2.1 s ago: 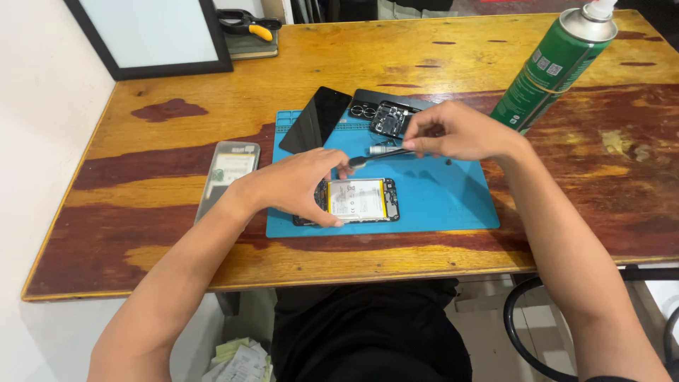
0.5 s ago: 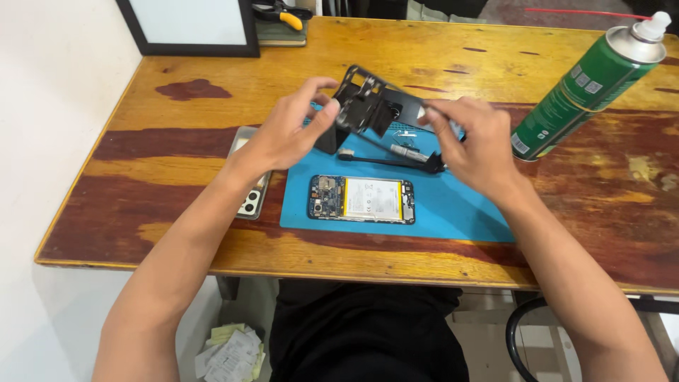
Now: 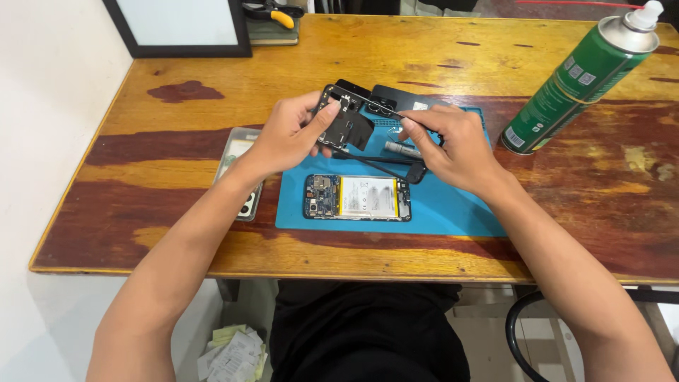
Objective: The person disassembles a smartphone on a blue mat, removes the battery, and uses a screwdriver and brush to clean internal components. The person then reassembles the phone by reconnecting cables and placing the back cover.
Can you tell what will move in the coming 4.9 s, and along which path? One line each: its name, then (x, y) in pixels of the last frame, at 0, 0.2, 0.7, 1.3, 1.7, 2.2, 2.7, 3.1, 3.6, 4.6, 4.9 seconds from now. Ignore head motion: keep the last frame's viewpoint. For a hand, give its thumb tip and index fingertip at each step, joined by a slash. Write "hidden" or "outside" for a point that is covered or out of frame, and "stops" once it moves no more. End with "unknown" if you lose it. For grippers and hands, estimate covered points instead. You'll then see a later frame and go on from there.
black phone midframe: (376, 132) (379, 122) (372, 105) (368, 98) (370, 104) (372, 108) (375, 134) (388, 145) (387, 149) (384, 157) (384, 157)
small button flex cable: hidden hidden hidden hidden hidden hidden (452, 97) (414, 124) (382, 164) hidden hidden
left hand: (333, 108)/(345, 116) (341, 123)/(345, 111) (311, 98)/(325, 91) (310, 96)/(317, 86) (307, 103)/(326, 92) (321, 109)/(332, 96) (320, 124)/(342, 113) (333, 139)/(360, 135) (334, 141)/(359, 139) stops
right hand: (405, 126)/(399, 117) (407, 127)/(403, 119) (468, 82)/(454, 89) (462, 136)/(456, 129) (488, 137)/(481, 135) (484, 142)/(481, 141) (457, 99)/(462, 94) (420, 136)/(414, 118) (397, 172)/(382, 163) (396, 184)/(375, 163) (392, 188)/(370, 163)

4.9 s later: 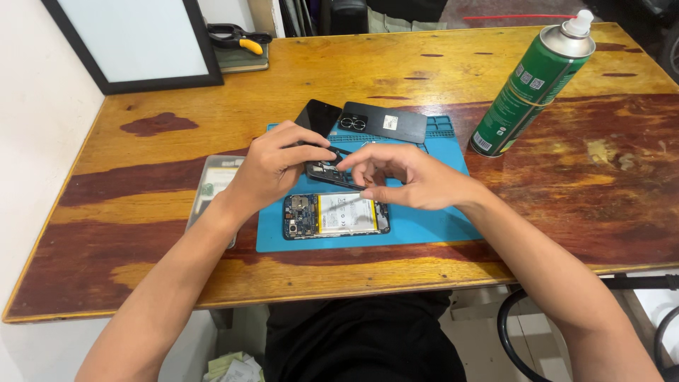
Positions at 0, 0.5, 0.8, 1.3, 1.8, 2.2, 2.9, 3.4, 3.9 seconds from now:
black phone midframe: (352, 170) (359, 159) (361, 152) (361, 151) (359, 154) (357, 159) (354, 166) stops
left hand: (307, 156)/(329, 155) (335, 199)/(337, 165) (341, 187)/(339, 171) (336, 181)/(338, 167) (340, 186)/(341, 176) (340, 189)/(338, 179) stops
right hand: (366, 198)/(342, 175) (366, 189)/(346, 165) (362, 185)/(344, 159) (360, 180)/(342, 156) (359, 184)/(340, 156) (359, 187)/(342, 161) stops

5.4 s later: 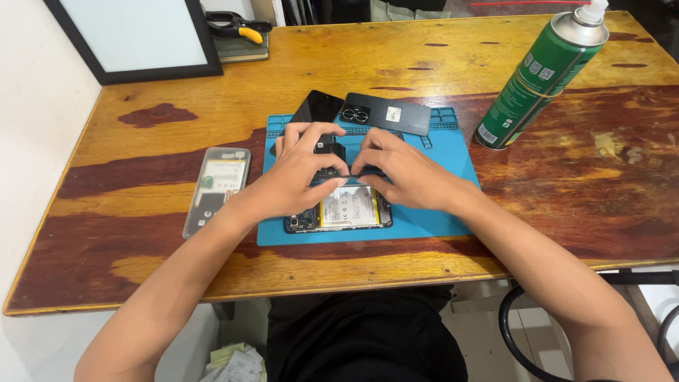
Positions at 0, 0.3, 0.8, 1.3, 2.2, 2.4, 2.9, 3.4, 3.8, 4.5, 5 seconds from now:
black phone midframe: (354, 155) (353, 160) (354, 154) (333, 192) (327, 201) (328, 198) (328, 196) stops
left hand: (338, 189)/(340, 181) (341, 194)/(343, 184) (337, 188)/(342, 180) (313, 223)/(331, 211) (309, 235)/(316, 230) (310, 233)/(317, 225) (311, 228)/(318, 219) (305, 218)/(311, 218) (304, 221)/(313, 216) stops
right hand: (363, 186)/(357, 174) (364, 190)/(358, 179) (362, 186)/(357, 159) (346, 222)/(332, 194) (337, 238)/(313, 216) (336, 237)/(320, 215) (336, 232)/(319, 202) (330, 225)/(319, 210) (334, 229)/(324, 210) stops

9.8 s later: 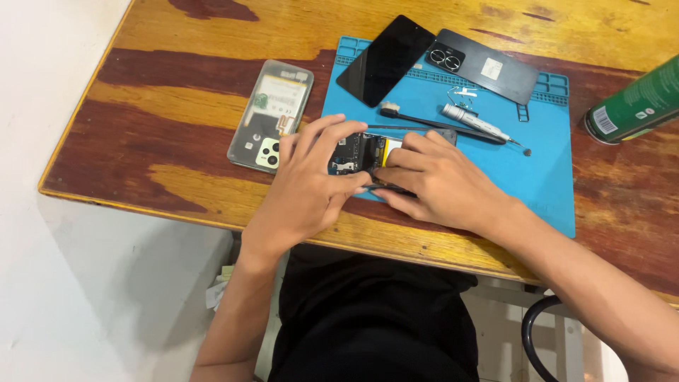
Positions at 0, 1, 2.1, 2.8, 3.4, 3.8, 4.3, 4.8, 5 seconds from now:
black phone midframe: (388, 156) (391, 161) (389, 159) (396, 169) (401, 177) (399, 175) stops
opened smartphone with battery: (392, 162) (392, 162) (392, 162) (392, 162) (392, 162) (392, 162) (392, 162) (397, 176) (395, 178)
left hand: (356, 190)/(367, 186) (351, 189)/(363, 185) (357, 189)/(368, 188) (355, 200)/(376, 194) (373, 215)/(386, 201) (374, 215)/(388, 198) (373, 204)/(373, 146) (368, 203)/(366, 142) (366, 205)/(366, 130)
right hand: (381, 201)/(380, 180) (392, 201)/(386, 189) (375, 197)/(379, 181) (412, 207)/(406, 143) (427, 221)/(428, 152) (427, 221)/(424, 150) (425, 217)/(426, 148) (432, 220)/(422, 149) (433, 224)/(417, 148)

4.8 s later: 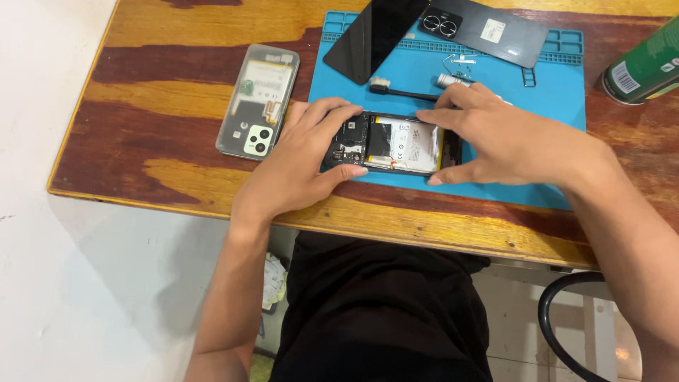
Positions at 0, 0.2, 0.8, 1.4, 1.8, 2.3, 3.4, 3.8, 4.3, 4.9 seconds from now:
small button flex cable: (392, 163) (390, 165) (389, 167) (389, 168) (389, 164) (391, 157) (386, 167) (392, 172) (396, 150) hidden
left hand: (365, 176)/(358, 111) (362, 178)/(356, 98) (350, 181)/(360, 112) (349, 182)/(358, 113) (354, 177)/(358, 95) (357, 172)/(352, 95) (339, 108)/(332, 128) (337, 109)/(331, 130) (358, 160)/(360, 137) (354, 153)/(352, 141)
right hand: (435, 188)/(421, 114) (436, 193)/(415, 114) (441, 190)/(425, 115) (435, 194)/(435, 113) (435, 186)/(429, 108) (446, 133)/(437, 121) (437, 124)/(425, 123) (430, 110)/(426, 124) (430, 107)/(421, 125) (431, 107)/(419, 128)

